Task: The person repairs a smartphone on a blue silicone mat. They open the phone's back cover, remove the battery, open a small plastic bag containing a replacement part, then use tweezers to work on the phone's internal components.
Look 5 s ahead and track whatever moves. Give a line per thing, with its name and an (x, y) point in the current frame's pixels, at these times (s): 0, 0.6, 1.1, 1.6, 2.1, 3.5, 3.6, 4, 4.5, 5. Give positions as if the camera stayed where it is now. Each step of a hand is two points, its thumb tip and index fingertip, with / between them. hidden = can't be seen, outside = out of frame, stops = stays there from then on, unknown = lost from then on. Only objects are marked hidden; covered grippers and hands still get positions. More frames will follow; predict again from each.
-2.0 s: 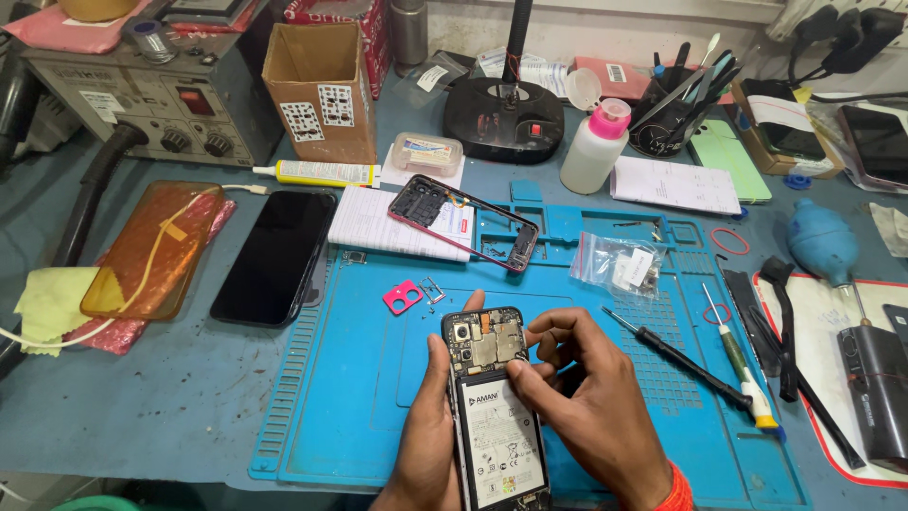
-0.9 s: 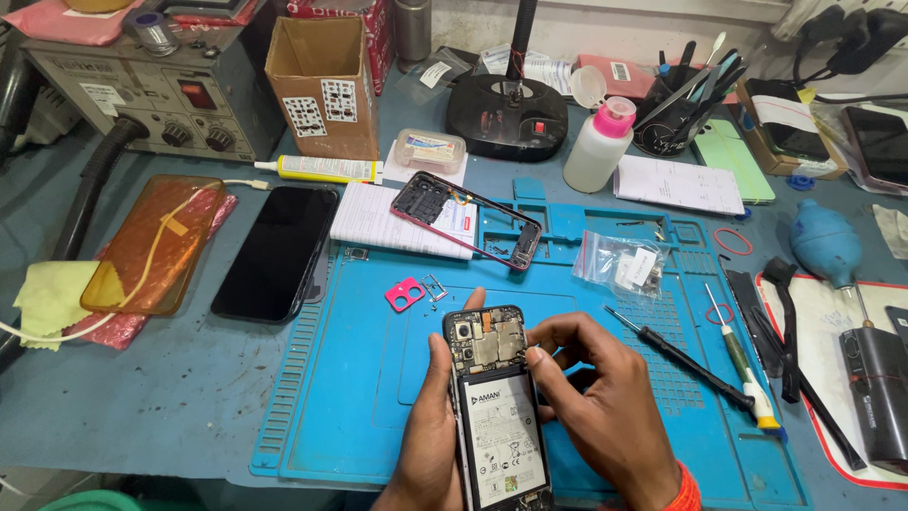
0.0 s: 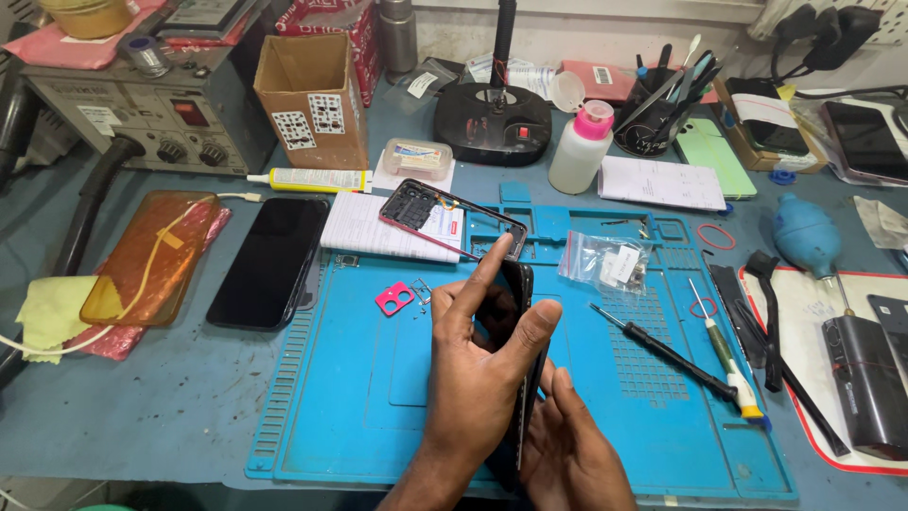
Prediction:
opened smartphone body: (516, 376) (499, 390) (462, 371) (438, 379) (424, 389) (483, 377) (487, 379) (481, 374) (490, 384) (490, 383)
phone battery with white label: (514, 401) (524, 380) (545, 382) (573, 366) (585, 365) (628, 341) (635, 341) (620, 353) (600, 362) (596, 364)
left hand: (557, 313)/(507, 245) (525, 322)/(484, 252) (436, 318)/(414, 252) (366, 320)/(388, 259) (341, 334)/(369, 280) (403, 391)/(392, 338) (397, 391)/(399, 345) (388, 377)/(385, 345) (412, 385)/(398, 340) (473, 432)/(438, 326)
right hand: (563, 374)/(512, 342) (525, 406)/(514, 343) (566, 391)/(552, 338) (625, 363)/(565, 326) (584, 372)/(574, 331) (638, 341)/(608, 343) (654, 336)/(594, 335) (666, 329)/(580, 317) (600, 375)/(583, 319) (593, 379)/(583, 317)

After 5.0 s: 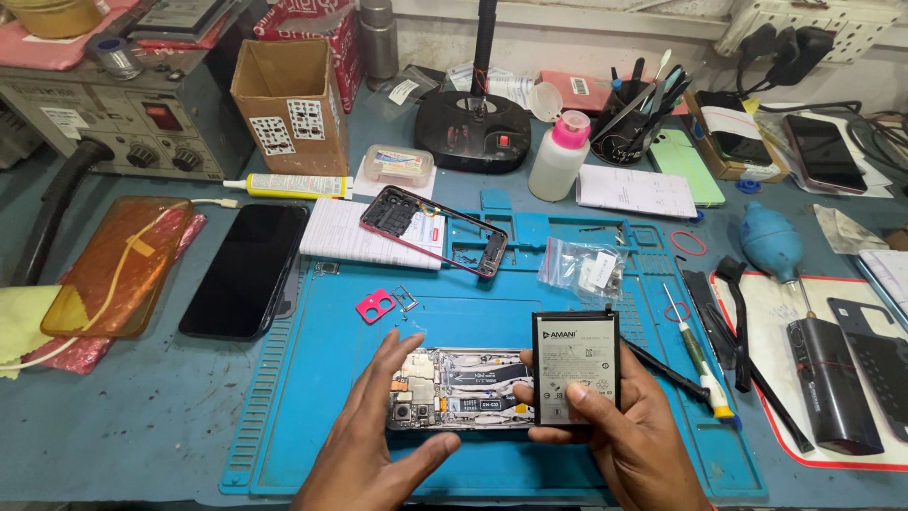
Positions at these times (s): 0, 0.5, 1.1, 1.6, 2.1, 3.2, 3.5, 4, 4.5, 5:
opened smartphone body: (472, 389) (475, 392) (472, 403) (466, 433) stops
phone battery with white label: (576, 368) (573, 365) (570, 366) (531, 368) (537, 380) stops
left hand: (456, 438)/(419, 332) (441, 447)/(431, 340) (433, 463)/(433, 364) (514, 377)/(518, 344) (513, 398)/(522, 368) (504, 401)/(516, 369) (504, 401)/(516, 369) (506, 397)/(517, 368) (503, 392)/(518, 365) (498, 387)/(522, 365)
right hand: (573, 382)/(563, 322) (573, 379)/(562, 326) (580, 373)/(559, 323) (543, 385)/(530, 348) (559, 396)/(534, 370) (557, 401)/(525, 373) (556, 400)/(524, 373) (560, 394)/(524, 369) (562, 390)/(526, 367) (565, 391)/(530, 365)

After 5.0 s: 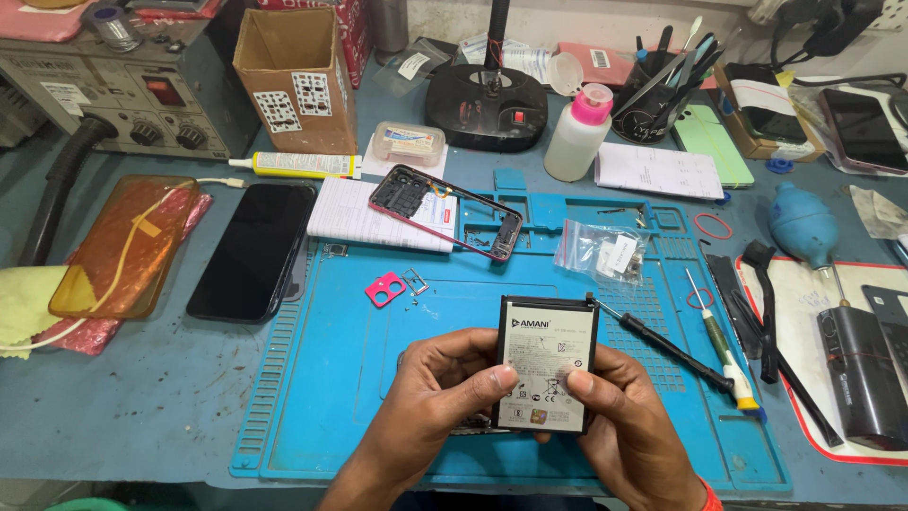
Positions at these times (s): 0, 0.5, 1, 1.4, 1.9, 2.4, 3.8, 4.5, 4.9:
phone battery with white label: (546, 365) (546, 366) (544, 364) (546, 364) (545, 364) (544, 363) (546, 395) (542, 360) (429, 245)
left hand: (510, 374)/(534, 351) (512, 374)/(534, 350) (510, 373)/(532, 348) (507, 372)/(529, 344) (503, 376)/(529, 344) (501, 377)/(527, 342) (515, 392)/(510, 382) (504, 374)/(488, 350) (408, 251)/(368, 183)
right hand: (578, 378)/(542, 351) (580, 378)/(541, 352) (578, 376)/(538, 348) (580, 376)/(541, 348) (589, 374)/(540, 347) (589, 373)/(540, 346) (554, 387)/(568, 371) (557, 378)/(567, 352) (574, 363)/(564, 341)

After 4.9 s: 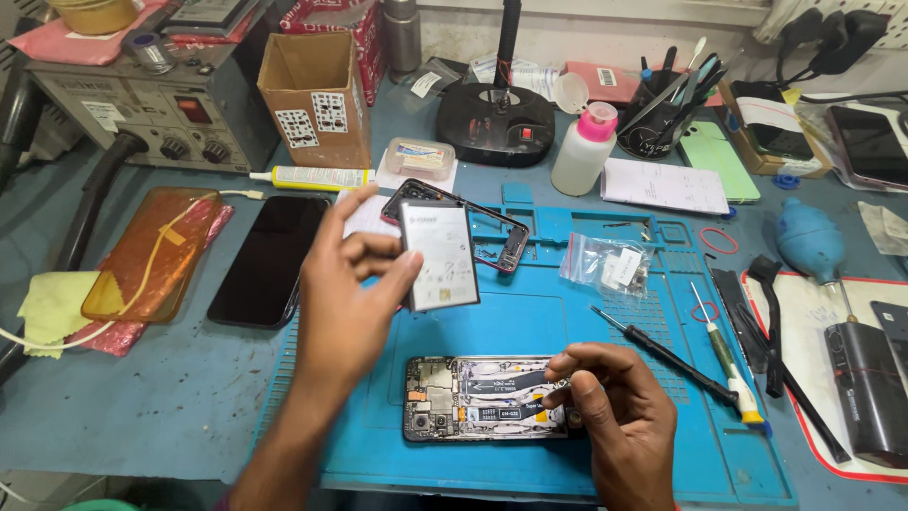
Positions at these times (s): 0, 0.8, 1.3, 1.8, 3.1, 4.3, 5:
phone battery with white label: (438, 255) (460, 251) (461, 250) (454, 237) stops
clear zip bag with replacement parts: (606, 264) (606, 264) (615, 256) (553, 244) (544, 250) (537, 248) (539, 260)
left hand: (417, 262)/(381, 196) (441, 239)/(431, 222) (468, 241)/(464, 222) (548, 270)/(527, 220) (519, 279)/(525, 231) (541, 278)/(539, 282) (531, 273)/(525, 281)
right hand: (580, 374)/(571, 352) (608, 290)/(628, 222) (615, 255)/(618, 254) (568, 254)/(550, 235) (585, 229)/(573, 233) (554, 290)/(555, 292) (552, 268)/(555, 275)

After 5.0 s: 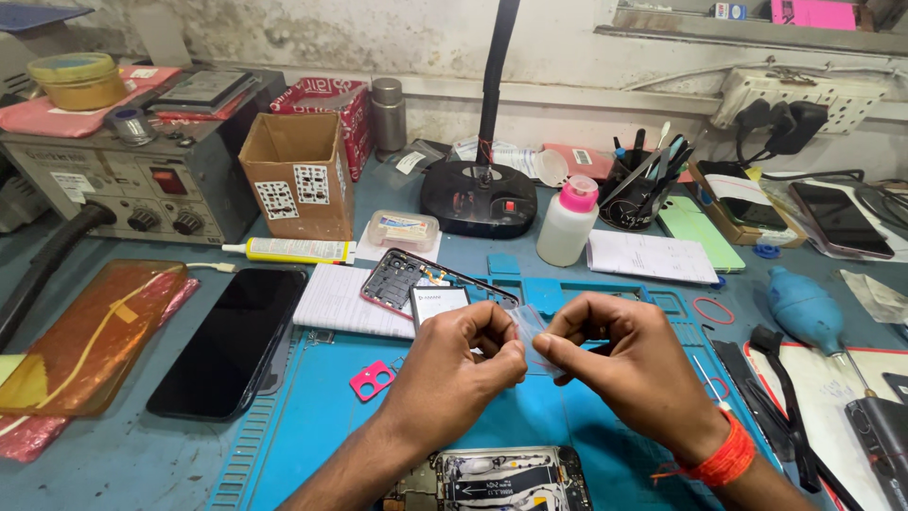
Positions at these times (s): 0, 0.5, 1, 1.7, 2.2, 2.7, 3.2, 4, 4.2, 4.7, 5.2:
clear zip bag with replacement parts: (531, 334) (521, 335) (529, 334) (525, 342) (545, 358) (521, 334) (516, 339) (520, 333) (535, 346) (516, 340) (515, 341)
left hand: (522, 348)/(516, 357) (525, 335)/(516, 361) (526, 340)/(506, 364) (526, 358)/(509, 366) (544, 350)/(540, 385) (531, 365)/(508, 390) (534, 360)/(522, 376) (539, 371)/(517, 382) (532, 367)/(510, 383) (524, 372)/(501, 396) (546, 392)/(513, 409)
right hand: (544, 343)/(547, 350) (540, 348)/(541, 345) (543, 349)/(555, 315) (546, 373)/(552, 369) (556, 368)/(574, 370) (544, 376)/(551, 369) (542, 373)/(534, 372) (555, 369)/(570, 372) (555, 365)/(572, 369) (554, 388)/(539, 367) (541, 391)/(523, 380)

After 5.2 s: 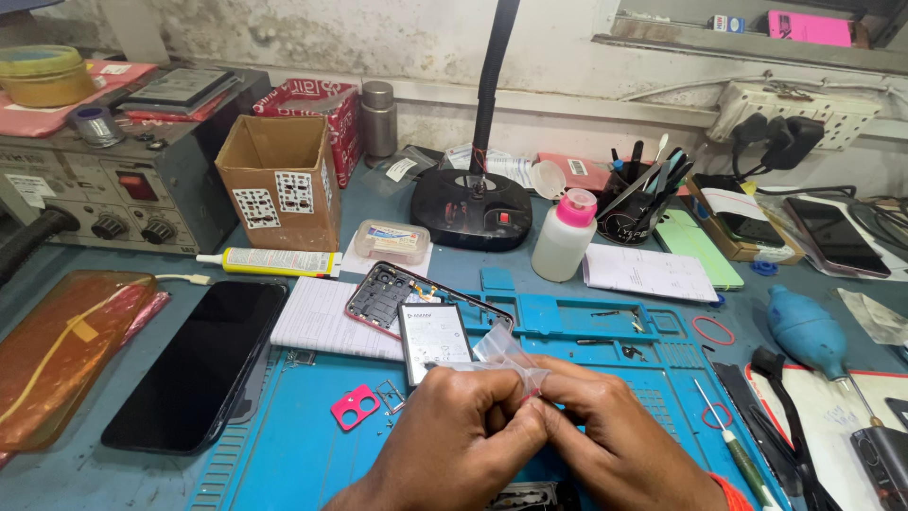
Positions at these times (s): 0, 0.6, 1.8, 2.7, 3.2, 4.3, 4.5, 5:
clear zip bag with replacement parts: (508, 359) (540, 325) (543, 327) (539, 325) (545, 334) (559, 346) (565, 343) (578, 334)
left hand: (541, 416)/(506, 433) (476, 317)/(483, 292) (470, 313)/(467, 305) (475, 319)/(479, 298) (496, 335)/(502, 317) (516, 369)/(505, 366) (520, 383)/(509, 380) (522, 366)/(510, 363)
right hand: (534, 412)/(516, 399) (615, 311)/(535, 334) (566, 347)/(519, 346) (569, 347)/(521, 345) (557, 369)/(529, 349) (543, 376)/(525, 380) (540, 379)/(534, 383) (552, 362)/(540, 367)

